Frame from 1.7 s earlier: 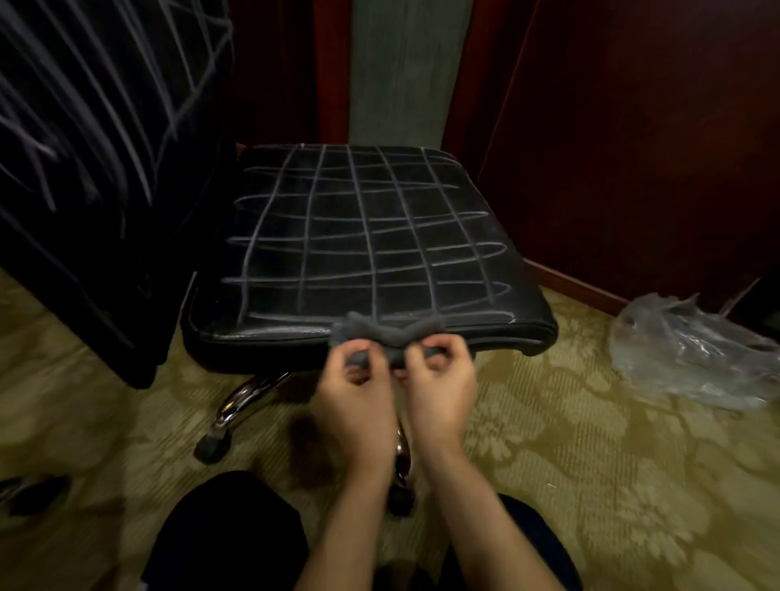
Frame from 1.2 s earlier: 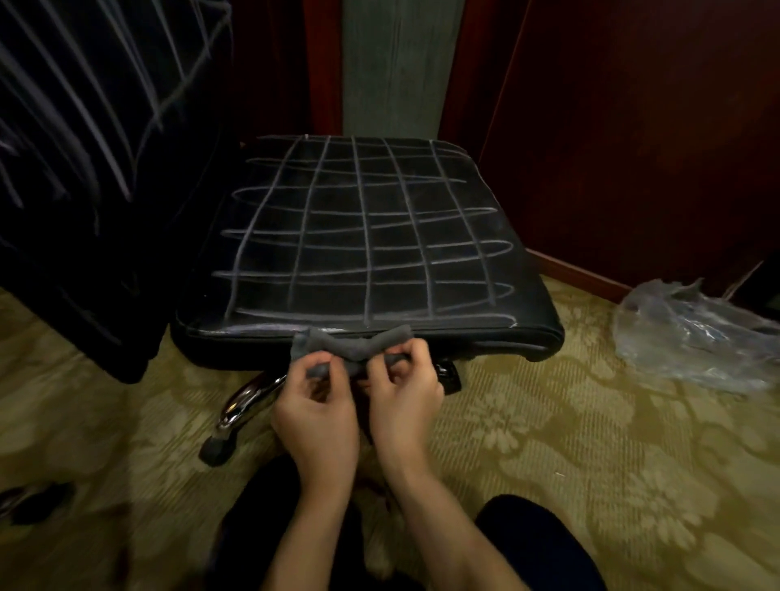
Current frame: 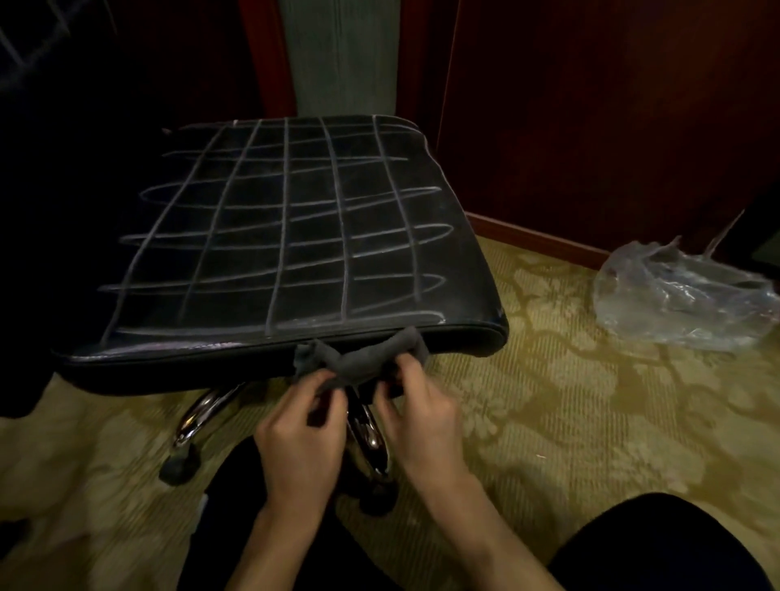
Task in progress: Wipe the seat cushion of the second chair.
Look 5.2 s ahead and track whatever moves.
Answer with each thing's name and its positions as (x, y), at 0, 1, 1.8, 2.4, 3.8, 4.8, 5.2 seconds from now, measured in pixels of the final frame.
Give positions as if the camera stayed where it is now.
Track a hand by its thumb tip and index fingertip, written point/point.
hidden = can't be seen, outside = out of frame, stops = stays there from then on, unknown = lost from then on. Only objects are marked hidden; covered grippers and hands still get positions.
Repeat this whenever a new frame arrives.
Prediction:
grey cleaning cloth: (360, 362) (419, 383) (410, 346) (411, 333) (359, 345) (515, 277) (458, 328)
black swivel chair with chalk marks: (292, 238) (308, 242) (310, 248) (310, 242) (304, 250) (297, 252) (299, 255)
left hand: (334, 397)/(331, 375) (407, 425)/(411, 399) (400, 355)/(397, 329) (403, 339)/(396, 317) (339, 360)/(343, 346) (504, 285)/(499, 260) (455, 336)/(443, 319)
right hand: (378, 384)/(388, 354) (438, 419)/(438, 399) (408, 369)/(416, 364) (405, 359)/(413, 360) (360, 377)/(375, 370) (515, 297)/(531, 292) (455, 356)/(474, 345)

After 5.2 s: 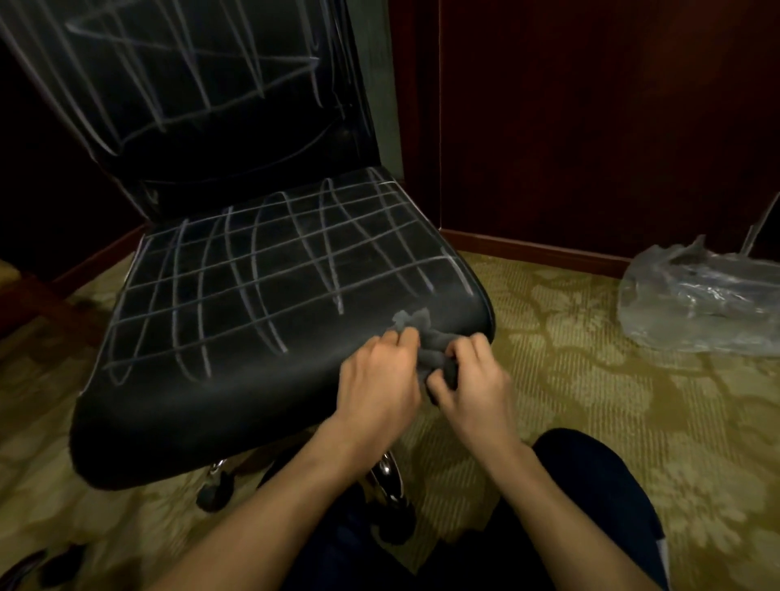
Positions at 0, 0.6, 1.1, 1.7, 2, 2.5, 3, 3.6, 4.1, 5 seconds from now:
grey cleaning cloth: (430, 346) (290, 373) (296, 358) (175, 396) (210, 429) (203, 401) (213, 374) (214, 376) (172, 367) (202, 381)
black swivel chair with chalk marks: (280, 292) (279, 287) (255, 283) (225, 293) (218, 298) (226, 298) (245, 288) (255, 290) (253, 280) (230, 290)
left hand: (420, 353)/(415, 338) (275, 402)/(273, 390) (286, 374)/(281, 363) (172, 422)/(162, 410) (197, 460)/(198, 448) (199, 427)/(198, 417) (209, 398)/(202, 384) (203, 398)/(201, 381) (167, 383)/(163, 370) (186, 403)/(192, 390)
right hand: (434, 374)/(449, 362) (305, 406)/(316, 384) (316, 382)/(324, 364) (198, 398)/(210, 380) (232, 448)/(237, 427) (213, 416)/(226, 395) (223, 384)/(231, 363) (229, 387)/(236, 375) (182, 366)/(184, 349) (217, 394)/(221, 372)

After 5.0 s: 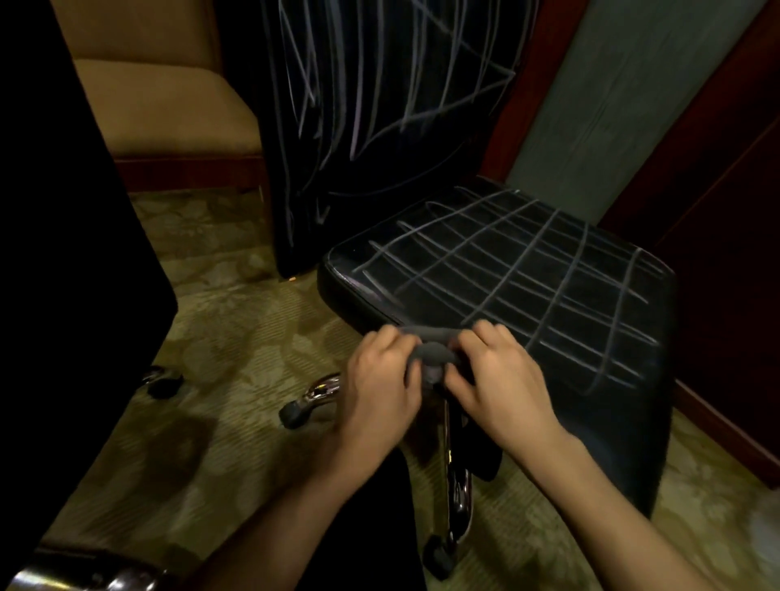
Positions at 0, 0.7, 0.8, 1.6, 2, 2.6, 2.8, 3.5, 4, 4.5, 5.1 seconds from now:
grey cleaning cloth: (433, 351) (407, 326) (403, 318) (375, 277) (417, 295) (494, 344) (579, 437) (555, 382) (581, 391) (618, 368) (584, 388)
black swivel chair with chalk marks: (512, 292) (509, 286) (508, 281) (517, 291) (525, 296) (535, 298) (536, 294) (524, 289) (514, 283) (511, 288) (529, 285)
left hand: (413, 361)/(415, 350) (387, 332)/(392, 326) (383, 323)/(388, 317) (361, 277)/(366, 267) (401, 295)/(404, 290) (473, 338)/(476, 330) (560, 431)/(557, 431) (539, 376)/(545, 366) (593, 381)/(596, 363) (619, 359)/(624, 353) (575, 379)/(577, 385)
right hand: (442, 372)/(451, 353) (408, 336)/(422, 322) (406, 327)/(418, 313) (392, 294)/(397, 281) (423, 308)/(431, 290) (496, 359)/(509, 340) (571, 468)/(589, 453) (563, 414)/(579, 414) (587, 409)/(596, 411) (624, 397)/(633, 382) (577, 420)/(590, 412)

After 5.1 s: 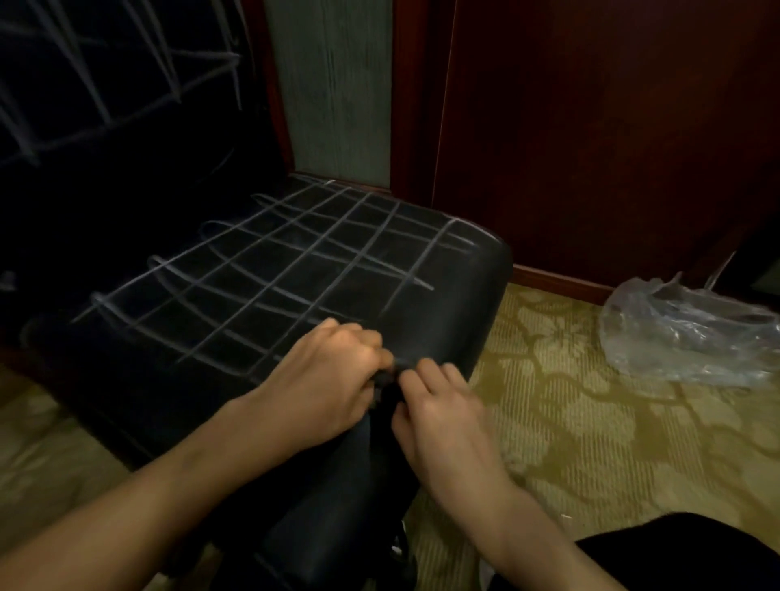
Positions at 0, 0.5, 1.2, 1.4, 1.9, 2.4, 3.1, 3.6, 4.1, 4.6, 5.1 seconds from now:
grey cleaning cloth: (389, 381) (438, 302) (502, 283) (501, 300) (495, 281) (471, 264) (480, 292) (461, 277) (452, 259) (446, 242) (452, 239)
black swivel chair with chalk marks: (280, 311) (278, 312) (287, 287) (309, 277) (353, 277) (352, 276) (373, 259) (353, 273) (336, 282) (326, 284) (325, 283)
left hand: (372, 383)/(382, 382) (429, 290)/(438, 281) (493, 264)/(497, 257) (499, 299)/(506, 291) (490, 286)/(490, 291) (464, 256)/(465, 248) (477, 305)/(480, 299) (454, 275)/(457, 267) (449, 247)/(450, 241) (445, 230)/(443, 225) (456, 228)/(455, 217)
right hand: (401, 414)/(404, 403) (445, 316)/(447, 302) (508, 293)/(511, 286) (506, 326)/(505, 316) (509, 298)/(502, 292) (479, 272)/(475, 265) (493, 306)/(485, 297) (467, 291)/(465, 279) (454, 273)/(453, 261) (450, 255)/(448, 244) (456, 253)/(451, 238)

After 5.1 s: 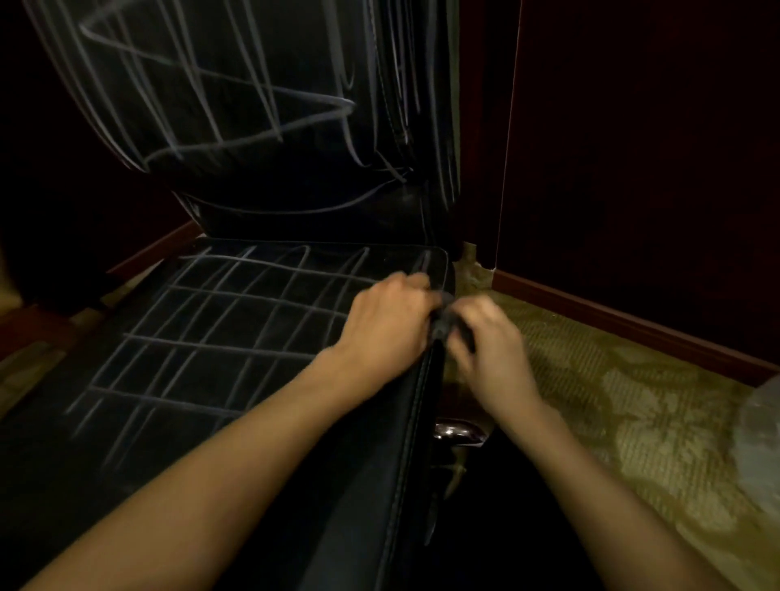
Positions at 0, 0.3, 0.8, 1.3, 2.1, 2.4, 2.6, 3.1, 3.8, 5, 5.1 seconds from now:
grey cleaning cloth: (444, 320) (442, 357) (442, 253) (433, 250) (412, 257) (401, 326) (407, 258) (374, 348) (342, 372) (177, 495) (130, 471)
black swivel chair with chalk marks: (250, 378) (243, 384) (235, 375) (239, 365) (238, 361) (227, 357) (241, 364) (216, 367) (215, 387) (211, 414) (222, 402)
left hand: (442, 312)/(450, 292) (441, 344)/(449, 324) (432, 248)/(432, 241) (426, 244)/(426, 238) (400, 255)/(404, 252) (392, 312)/(396, 307) (400, 260)/(397, 251) (355, 340)/(371, 342) (321, 387)/(329, 386) (154, 549)/(183, 513) (99, 503)/(135, 478)
right hand: (453, 338)/(447, 317) (440, 371)/(440, 357) (448, 257)/(447, 245) (443, 251)/(438, 241) (426, 259)/(420, 248) (423, 349)/(410, 325) (423, 257)/(416, 245) (404, 367)/(390, 346) (373, 417)/(356, 393) (235, 507)/(215, 500) (150, 457)/(146, 455)

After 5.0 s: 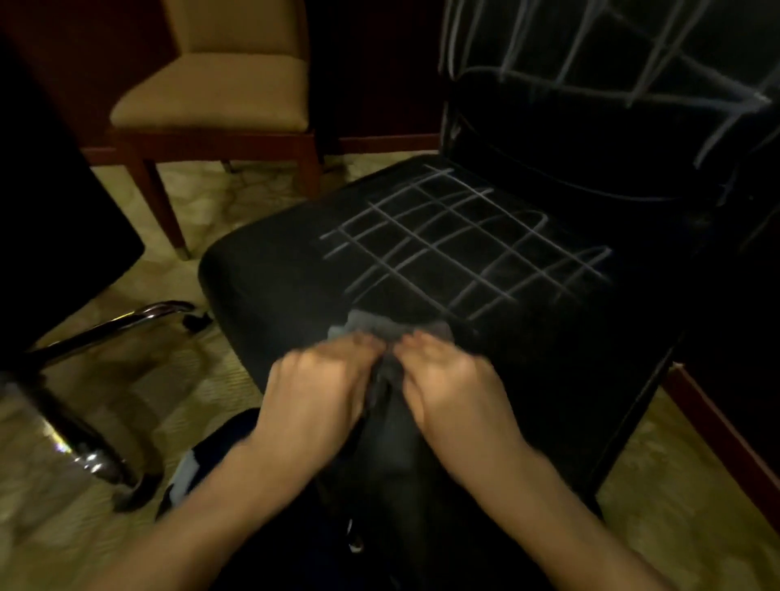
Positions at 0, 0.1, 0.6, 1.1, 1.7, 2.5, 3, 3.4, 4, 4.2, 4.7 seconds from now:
grey cleaning cloth: (389, 341) (362, 300) (354, 312) (277, 314) (312, 289) (347, 238) (356, 227) (383, 187) (405, 226) (413, 251) (505, 274)
black swivel chair with chalk marks: (445, 305) (448, 301) (415, 300) (388, 288) (384, 275) (400, 274) (403, 272) (425, 287) (409, 280) (402, 277) (406, 282)
left hand: (372, 365)/(383, 356) (348, 307)/(357, 307) (333, 333)/(349, 332) (249, 341)/(266, 318) (291, 303)/(311, 287) (339, 246)/(355, 240) (342, 228)/(365, 215) (366, 180)/(381, 167) (396, 222)/(415, 211) (408, 249)/(428, 243) (494, 272)/(505, 272)
right hand: (414, 381)/(402, 364) (379, 301)/(371, 297) (376, 346)/(366, 330) (304, 357)/(291, 328) (329, 322)/(323, 306) (349, 256)/(347, 252) (361, 241)/(365, 237) (395, 190)/(388, 181) (416, 238)/(414, 231) (419, 262)/(423, 255) (512, 282)/(515, 278)

